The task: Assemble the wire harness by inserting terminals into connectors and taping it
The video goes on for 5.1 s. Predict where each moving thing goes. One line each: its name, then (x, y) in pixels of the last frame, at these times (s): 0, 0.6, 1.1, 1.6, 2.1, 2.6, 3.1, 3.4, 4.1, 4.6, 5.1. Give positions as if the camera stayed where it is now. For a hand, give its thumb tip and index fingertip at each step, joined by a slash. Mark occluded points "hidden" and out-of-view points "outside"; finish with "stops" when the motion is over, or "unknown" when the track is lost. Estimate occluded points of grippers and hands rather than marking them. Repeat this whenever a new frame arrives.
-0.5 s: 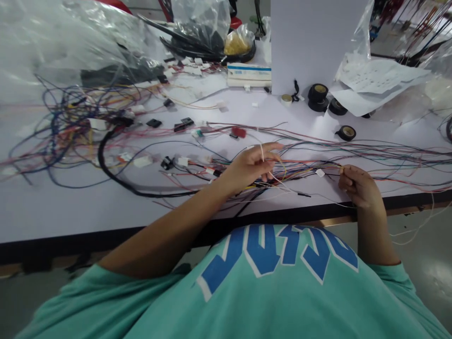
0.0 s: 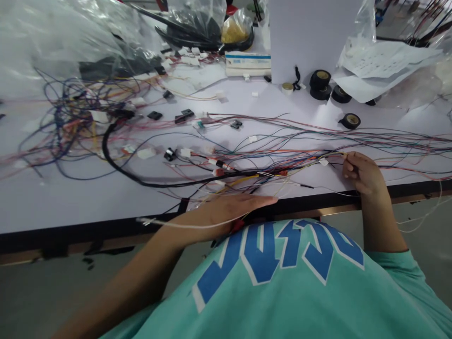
yellow wire with red connector: (307, 165) (309, 171) (317, 166) (323, 171) (324, 164) (318, 159) (298, 146) (299, 133) (298, 139) (331, 127) (358, 76)
left hand: (246, 211)/(272, 202) (264, 188)/(282, 183) (282, 169)/(283, 171) (297, 196)/(307, 187) (299, 185)/(298, 182) (303, 169)/(301, 173) (300, 112)/(301, 119) (335, 82)/(331, 92) (335, 102)/(333, 106) (359, 69)/(351, 83) (332, 11)/(347, 17)
right hand: (344, 155)/(345, 159) (346, 161)/(349, 164) (346, 165)/(348, 166) (358, 161)/(357, 165) (364, 159)/(363, 162) (368, 161)/(370, 168) (345, 167)/(346, 168) (338, 171)/(334, 164) (308, 181)/(303, 182) (315, 175)/(309, 173) (339, 133)/(337, 132)

